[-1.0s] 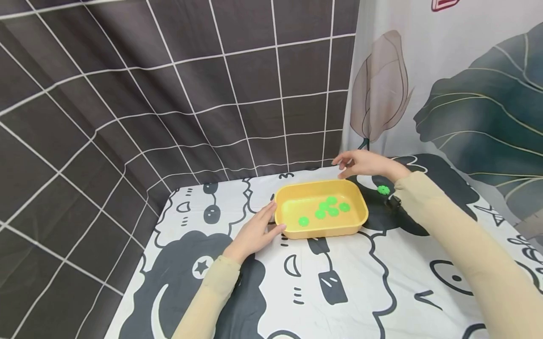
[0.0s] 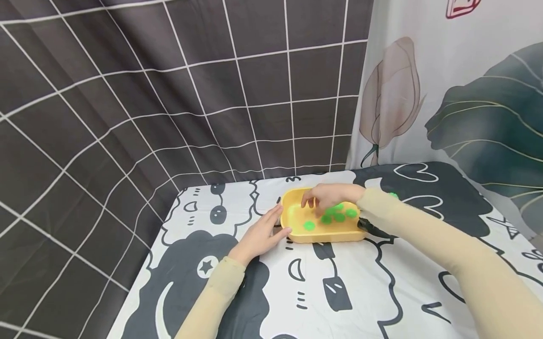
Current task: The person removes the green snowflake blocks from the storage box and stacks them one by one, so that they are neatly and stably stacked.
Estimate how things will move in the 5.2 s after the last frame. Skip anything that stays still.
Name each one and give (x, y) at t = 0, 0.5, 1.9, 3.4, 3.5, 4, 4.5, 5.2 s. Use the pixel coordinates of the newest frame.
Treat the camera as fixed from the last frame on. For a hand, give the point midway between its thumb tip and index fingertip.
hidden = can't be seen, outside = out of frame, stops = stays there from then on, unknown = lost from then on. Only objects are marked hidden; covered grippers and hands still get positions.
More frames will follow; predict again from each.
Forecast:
green snowflake block: (310, 226) (310, 226) (310, 223) (340, 178) (345, 178) (367, 170) (379, 169) (389, 173)
right hand: (313, 212) (313, 228) (318, 223) (345, 177) (350, 174) (375, 167) (386, 164) (398, 170)

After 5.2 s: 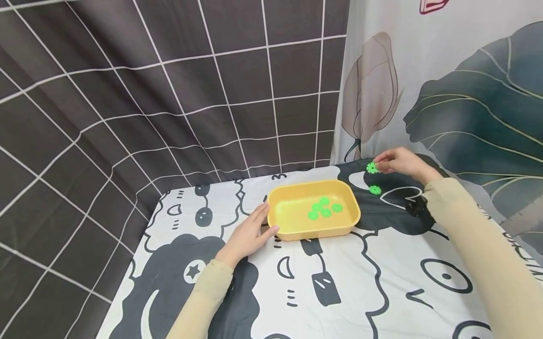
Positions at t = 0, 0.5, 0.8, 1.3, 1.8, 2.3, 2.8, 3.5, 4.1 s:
green snowflake block: (372, 168) (377, 179) (374, 184) stops
right hand: (380, 164) (385, 175) (383, 179) (383, 183) (384, 184) (382, 185) (378, 190) stops

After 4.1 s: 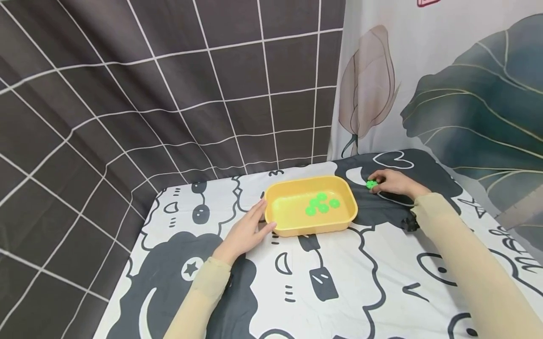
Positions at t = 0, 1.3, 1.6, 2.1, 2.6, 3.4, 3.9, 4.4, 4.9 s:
right hand: (375, 185) (328, 170) (318, 177) (309, 195) (311, 210) (315, 214) (315, 211) (315, 210) (314, 206)

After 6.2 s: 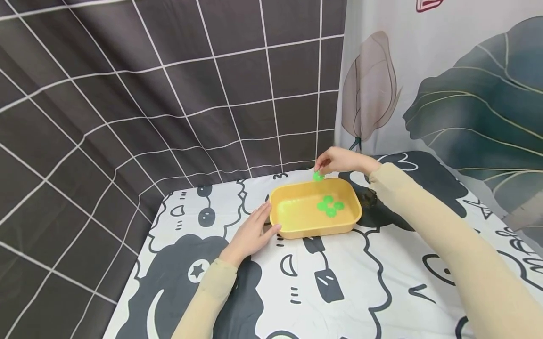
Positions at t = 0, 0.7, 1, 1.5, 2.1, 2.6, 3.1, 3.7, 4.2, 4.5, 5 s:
green snowflake block: (318, 176) (350, 161) (361, 162) (371, 167) (376, 181) (376, 184) stops
right hand: (323, 173) (356, 157) (368, 157) (380, 163) (385, 177) (385, 181) (386, 182) (384, 182) (384, 182) (385, 183) (388, 176)

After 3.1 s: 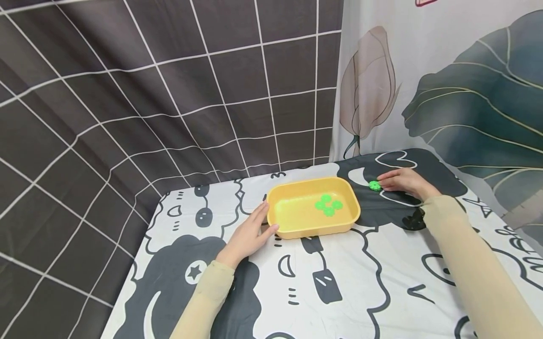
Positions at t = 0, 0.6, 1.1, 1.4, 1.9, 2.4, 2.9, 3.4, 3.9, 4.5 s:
right hand: (385, 181) (383, 181) (383, 181) (383, 181) (387, 175) (370, 163) (348, 161) (335, 166) (321, 175) (311, 189)

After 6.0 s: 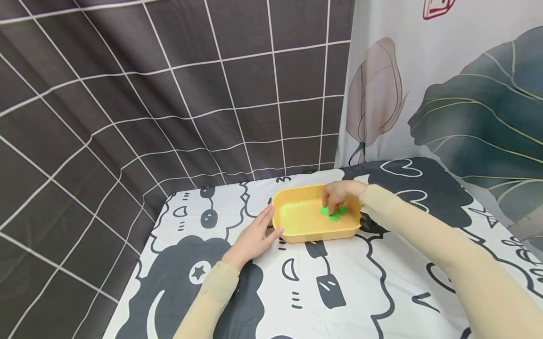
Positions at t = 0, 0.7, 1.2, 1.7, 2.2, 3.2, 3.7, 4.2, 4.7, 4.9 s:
green snowflake block: (325, 211) (324, 215) (324, 215) (323, 215) (324, 212) (315, 198) (330, 179) (356, 168) (377, 180) (381, 183)
right hand: (332, 211) (332, 216) (330, 216) (330, 214) (331, 209) (321, 195) (337, 176) (365, 165) (388, 178) (392, 182)

